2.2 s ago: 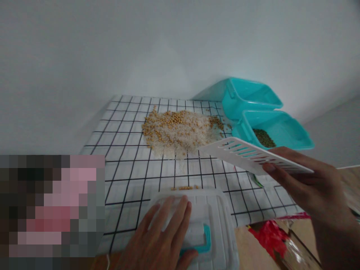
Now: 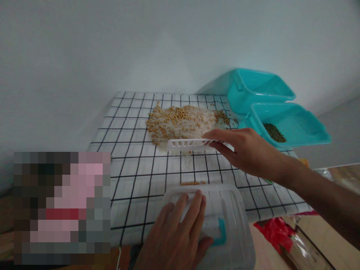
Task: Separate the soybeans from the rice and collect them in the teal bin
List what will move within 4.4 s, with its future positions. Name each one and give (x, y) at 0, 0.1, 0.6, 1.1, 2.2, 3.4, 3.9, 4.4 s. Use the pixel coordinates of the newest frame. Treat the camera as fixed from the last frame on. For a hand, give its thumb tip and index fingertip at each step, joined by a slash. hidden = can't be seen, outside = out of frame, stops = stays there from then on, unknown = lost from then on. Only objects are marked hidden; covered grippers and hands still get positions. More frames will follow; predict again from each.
white slotted plastic scraper: (195, 145) (195, 146) (195, 156) (201, 165) (209, 167) (191, 113) (224, 102) (181, 95)
left hand: (209, 231)/(204, 201) (209, 231)/(204, 200) (209, 231)/(205, 200) (209, 231)/(205, 199) (207, 228)/(204, 201) (204, 222)/(203, 202) unknown
right hand: (212, 145)/(202, 141) (213, 146)/(203, 143) (217, 157)/(205, 152) (224, 168)/(212, 162) (232, 172)/(221, 166) (212, 109)/(202, 106) (248, 103)/(240, 97) (197, 90)/(190, 92)

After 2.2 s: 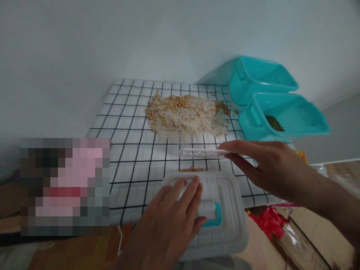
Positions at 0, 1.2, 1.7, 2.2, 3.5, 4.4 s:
white slotted plastic scraper: (207, 153) (191, 98) (225, 88) (182, 81) (187, 82) (192, 87)
right hand: (230, 158)/(219, 152) (213, 94)/(202, 91) (250, 88)/(241, 82) (198, 76)/(191, 78) (194, 72)/(187, 73) (203, 77)/(196, 79)

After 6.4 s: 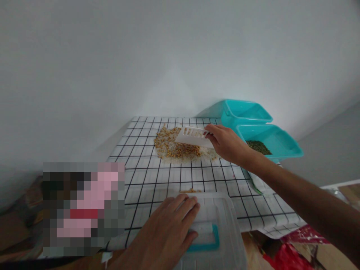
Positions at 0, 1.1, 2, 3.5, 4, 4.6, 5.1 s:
white slotted plastic scraper: (195, 137) (195, 146) (192, 154) (196, 171) (193, 172) (193, 173) (199, 172)
left hand: (196, 230)/(202, 209) (195, 229)/(201, 207) (197, 229)/(202, 209) (197, 230)/(202, 208) (198, 229)/(202, 208) (185, 213)/(197, 206) (180, 202)/(185, 200)
right hand: (209, 135)/(205, 136) (210, 145)/(204, 145) (212, 155)/(203, 154) (217, 179)/(207, 175) (214, 179)/(203, 177) (214, 180)/(204, 176) (223, 181)/(212, 175)

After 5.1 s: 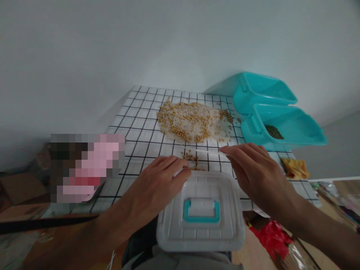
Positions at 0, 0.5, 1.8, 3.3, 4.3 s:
white slotted plastic scraper: (206, 150) (207, 153) (205, 161) (199, 161) (208, 150)
left hand: (182, 177)/(188, 176) (183, 174)/(190, 145) (181, 175)/(181, 139) stops
right hand: (232, 162)/(221, 153) (228, 163)/(216, 153) (231, 169)/(219, 158) (223, 173)/(211, 161) (232, 160)/(221, 150)

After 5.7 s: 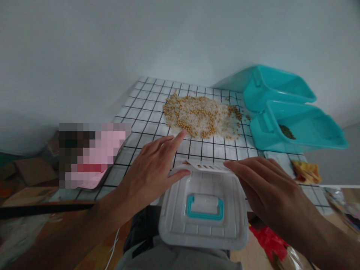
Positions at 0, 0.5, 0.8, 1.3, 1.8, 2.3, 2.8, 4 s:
white slotted plastic scraper: (211, 167) (212, 160) (210, 158) (212, 154) (221, 142) (216, 140) (200, 138) (192, 123)
left hand: (186, 169)/(187, 132) (186, 169)/(186, 134) (187, 169)/(182, 137) (181, 171)/(176, 143) (180, 170)/(176, 146) (173, 175)/(182, 174) (169, 182)/(181, 179) (175, 177)/(182, 179)
right hand: (240, 181)/(226, 168) (240, 173)/(227, 161) (237, 170)/(223, 159) (237, 166)/(224, 153) (244, 156)/(232, 144) (240, 153)/(228, 140) (220, 145)/(207, 137) (214, 120)/(203, 119)

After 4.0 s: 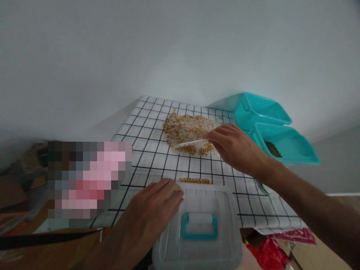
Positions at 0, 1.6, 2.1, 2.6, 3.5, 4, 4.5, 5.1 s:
white slotted plastic scraper: (194, 143) (212, 156) (210, 157) (210, 156) (214, 163) (220, 178) (209, 156) (214, 163)
right hand: (214, 142)/(203, 141) (234, 163)/(226, 159) (231, 164)/(224, 159) (232, 165)/(224, 160) (239, 174)/(230, 168) (243, 188)/(231, 180) (232, 166)/(222, 159) (236, 172)/(227, 166)

